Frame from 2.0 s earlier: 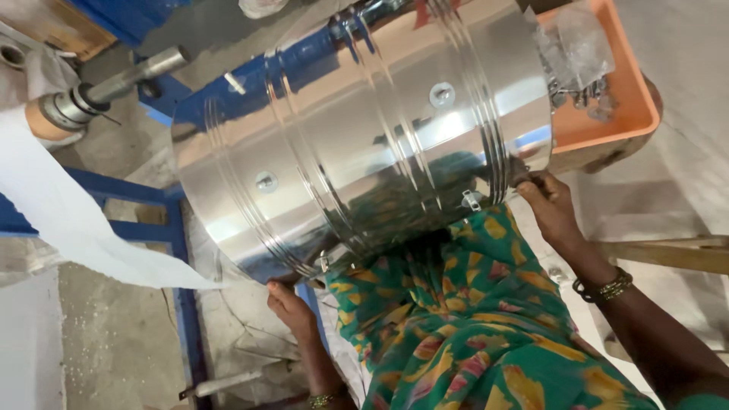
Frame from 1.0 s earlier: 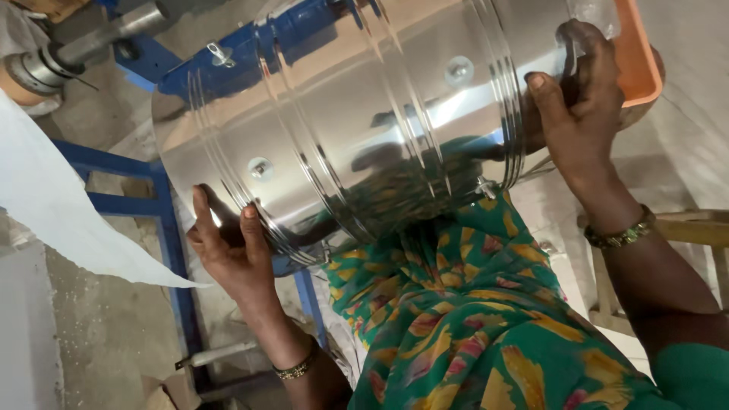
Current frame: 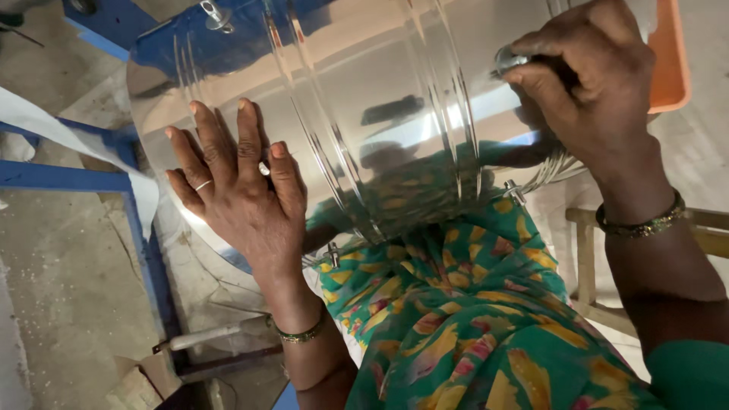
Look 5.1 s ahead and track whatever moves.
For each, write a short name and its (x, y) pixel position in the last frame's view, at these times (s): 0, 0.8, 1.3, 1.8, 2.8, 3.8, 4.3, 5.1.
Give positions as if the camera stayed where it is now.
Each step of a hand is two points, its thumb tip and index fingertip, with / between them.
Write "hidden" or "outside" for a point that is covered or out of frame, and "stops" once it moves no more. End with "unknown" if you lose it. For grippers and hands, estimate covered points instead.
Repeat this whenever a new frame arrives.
shiny ribbed steel drum: (370, 102) (367, 119) (377, 111) (380, 106) hidden (389, 94) (394, 90) (380, 92)
left hand: (275, 137)/(249, 102) (277, 128)/(249, 91) stops
right hand: (509, 71)/(525, 51) (550, 127)/(549, 133) (511, 184)/(533, 198) (519, 182)/(526, 199) (516, 181)/(533, 200) (493, 205)/(505, 213) (480, 207)/(491, 211) (546, 173)/(560, 151)

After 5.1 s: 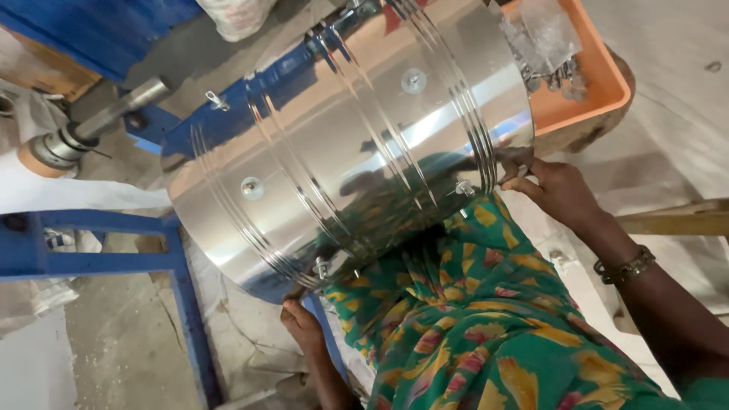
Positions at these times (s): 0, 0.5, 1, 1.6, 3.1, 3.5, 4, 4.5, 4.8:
shiny ribbed steel drum: (347, 142) (357, 157) (351, 153) (337, 151) (330, 152) (338, 154) (334, 155) (341, 154) (349, 152)
left hand: (287, 299)/(301, 289) (239, 310)/(264, 315) (224, 243)/(185, 242) (233, 172)/(211, 147) (235, 174)/(212, 148) (238, 175)/(214, 148) (237, 177)/(216, 150) (243, 253)/(198, 250) (282, 296)/(294, 280)
right hand: (502, 184)/(512, 162) (535, 179)/(539, 170) (509, 112)/(506, 118) (490, 191)/(498, 185) (457, 201)/(469, 214) (442, 232)/(456, 233) (447, 230)/(455, 234) (501, 194)/(520, 175) (496, 194)/(506, 181)

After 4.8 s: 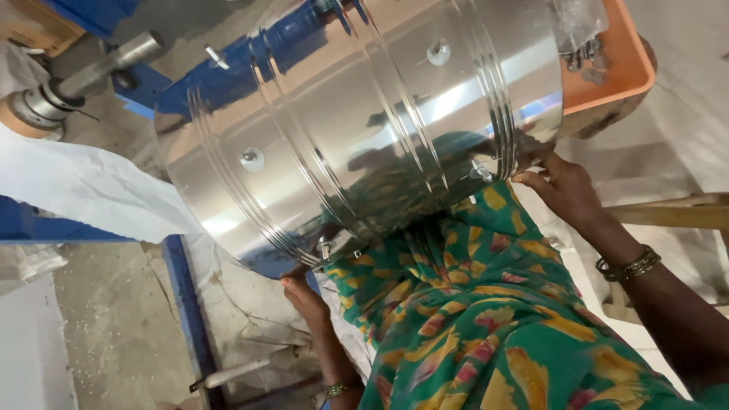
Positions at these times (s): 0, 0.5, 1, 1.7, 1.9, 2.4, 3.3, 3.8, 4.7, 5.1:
shiny ribbed steel drum: (359, 123) (364, 128) (356, 118) (354, 117) (359, 112) (355, 115) (348, 108) (348, 112) (340, 129) (342, 122)
left hand: (284, 271)/(295, 256) (248, 289)/(268, 288) (233, 207)/(182, 199) (223, 120)/(197, 98) (232, 122)/(209, 96) (233, 119)/(211, 94) (232, 111)/(211, 92) (233, 112)/(211, 93) (216, 237)/(169, 226) (301, 272)/(309, 263)
right hand: (513, 174)/(523, 161) (541, 186)/(547, 175) (528, 94)/(533, 95) (533, 159)/(536, 149) (463, 169)/(492, 162) (465, 169)/(494, 171) (464, 155)/(484, 159) (465, 154)/(483, 170) (517, 163)/(515, 159) (511, 164)/(510, 151)

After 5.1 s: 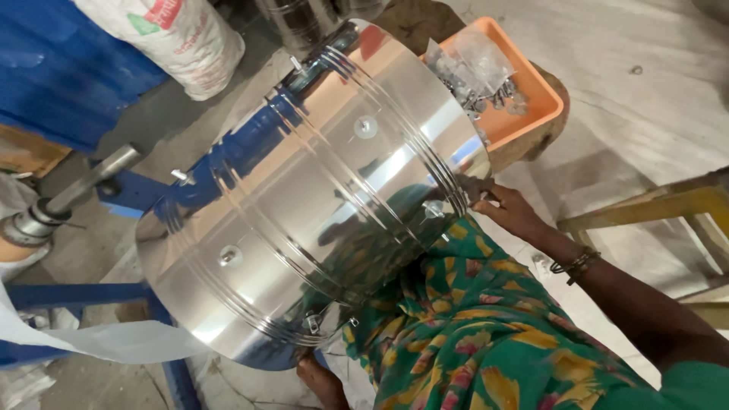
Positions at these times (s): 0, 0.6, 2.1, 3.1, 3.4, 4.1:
shiny ribbed steel drum: (313, 196) (321, 202) (329, 210) (310, 220) (309, 214) (305, 201)
left hand: (301, 347)/(308, 334) (252, 360)/(265, 349) (189, 317)/(189, 302) (155, 281)/(165, 275) (152, 282)/(168, 282) (180, 333)/(191, 325)
right hand: (471, 204)/(469, 191) (473, 202)/(474, 195) (440, 195)/(462, 184) (445, 221)/(468, 226) (442, 224)/(460, 232) (434, 206)/(448, 214)

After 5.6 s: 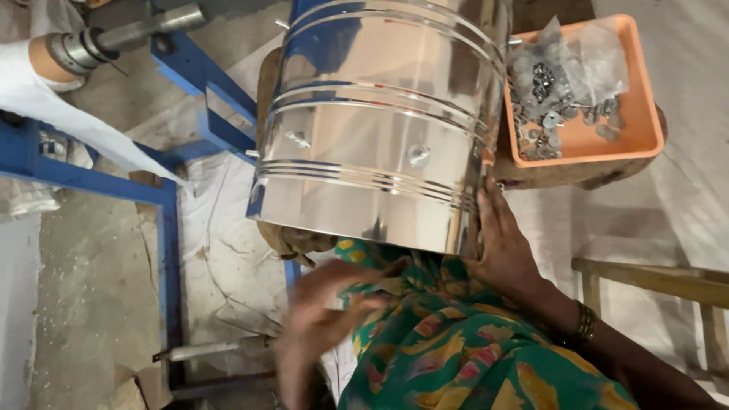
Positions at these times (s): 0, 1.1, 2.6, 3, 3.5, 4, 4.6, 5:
shiny ribbed steel drum: (382, 114) (392, 118) (364, 145) (338, 149) (380, 127) (393, 128) (396, 115) (390, 116)
left hand: (387, 301)/(375, 263) (348, 254)/(369, 216) (197, 84)/(186, 97) (173, 169)/(184, 166) (248, 223)/(263, 234) (301, 140)/(249, 101) (315, 138)/(292, 103) (315, 136)/(293, 101)
right hand: (457, 257)/(485, 191) (538, 188)/(538, 150) (506, 273)/(500, 224) (469, 215)/(455, 190) (554, 73)/(547, 67) (578, 61)/(582, 46) (513, 76)/(533, 60) (496, 70)/(526, 61)

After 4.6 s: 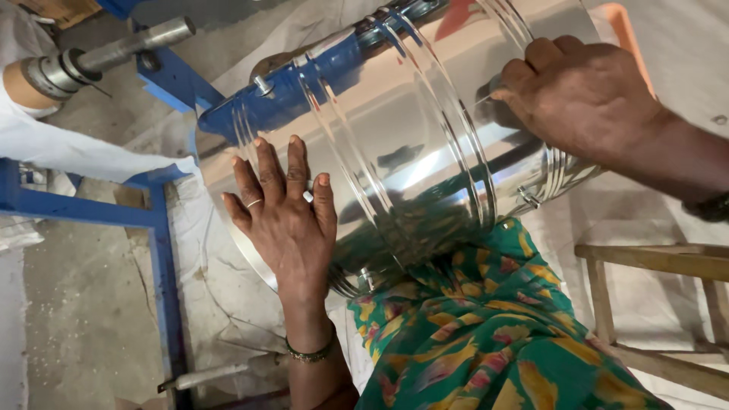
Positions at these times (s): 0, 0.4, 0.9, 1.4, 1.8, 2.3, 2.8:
right hand: (510, 95)/(529, 78) (493, 90)/(521, 79) (518, 179)/(544, 171) (521, 208)/(546, 201) (529, 196)/(544, 220) (529, 198)/(541, 213) (540, 187)/(545, 216)

